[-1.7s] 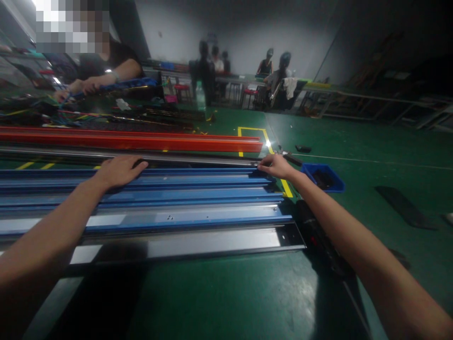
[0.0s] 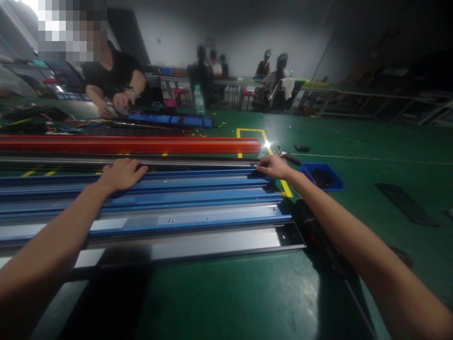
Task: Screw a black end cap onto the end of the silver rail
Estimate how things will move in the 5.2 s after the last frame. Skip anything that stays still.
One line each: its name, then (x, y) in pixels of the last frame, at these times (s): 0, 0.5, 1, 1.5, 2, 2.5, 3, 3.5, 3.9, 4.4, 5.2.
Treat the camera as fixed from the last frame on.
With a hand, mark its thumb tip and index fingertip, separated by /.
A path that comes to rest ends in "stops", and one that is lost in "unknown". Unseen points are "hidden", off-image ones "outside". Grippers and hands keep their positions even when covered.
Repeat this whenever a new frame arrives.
long red rail: (134, 145) (134, 145) (134, 145) (134, 145) (134, 145) (134, 145) (123, 144) (124, 144) (124, 146) (123, 149) (125, 150)
left hand: (146, 166)/(141, 167) (147, 166)/(140, 167) (148, 165)/(138, 170) (147, 166)/(137, 172) (147, 166)/(137, 173) (146, 166)/(138, 166) (146, 166)/(139, 168) (145, 166)/(138, 171) (145, 166)/(138, 171) (145, 167)/(135, 167) (144, 165)/(131, 158)
right hand: (257, 168)/(258, 170) (256, 168)/(259, 171) (256, 168)/(259, 171) (257, 168)/(259, 172) (257, 168)/(259, 172) (261, 153)/(259, 141) (252, 154)/(250, 143) (251, 154)/(253, 149) (252, 153)/(254, 151) stops

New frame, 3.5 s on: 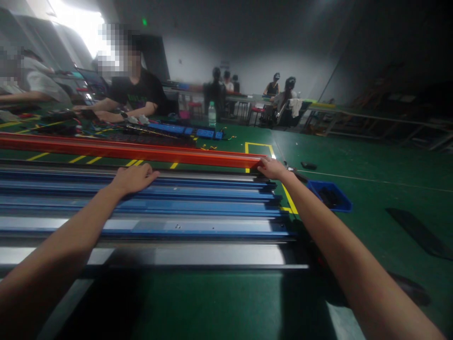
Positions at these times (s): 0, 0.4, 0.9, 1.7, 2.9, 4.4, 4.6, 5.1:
left hand: (158, 172)/(150, 175) (158, 172)/(150, 175) (158, 172)/(148, 172) (157, 171)/(146, 163) (157, 171)/(152, 160) (169, 170)/(169, 157) stops
right hand: (258, 167)/(260, 163) (259, 167)/(261, 165) (260, 167)/(262, 166) (260, 166)/(263, 167) (258, 164)/(263, 171) stops

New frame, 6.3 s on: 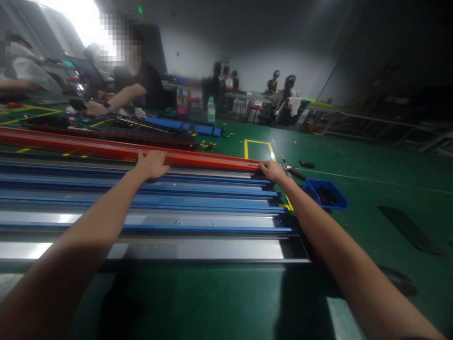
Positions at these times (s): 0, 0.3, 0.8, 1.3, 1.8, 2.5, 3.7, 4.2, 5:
long red rail: (137, 153) (138, 153) (139, 154) (141, 154) (142, 154) (142, 155) (146, 158) (147, 159) (141, 157)
left hand: (169, 165)/(167, 155) (168, 166)/(166, 155) (169, 165)/(165, 155) (169, 165)/(164, 155) (168, 166)/(166, 155) (170, 167)/(167, 159) (167, 167)/(166, 160) stops

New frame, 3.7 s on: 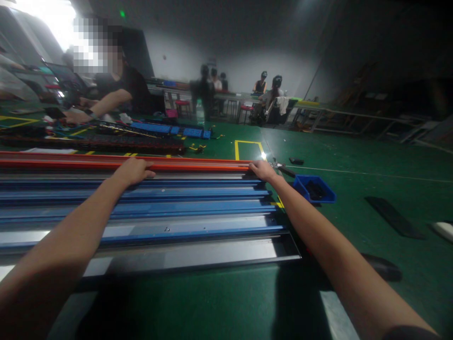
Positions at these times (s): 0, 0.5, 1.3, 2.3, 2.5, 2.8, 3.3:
long red rail: (129, 164) (130, 165) (124, 163) (77, 160) (82, 160) (94, 160) (96, 161)
right hand: (249, 164)/(251, 170) (249, 164)/(251, 170) (249, 164)/(252, 171) (253, 177)/(254, 171) (255, 176)/(256, 170) (255, 173)/(257, 169) (254, 169)/(254, 172)

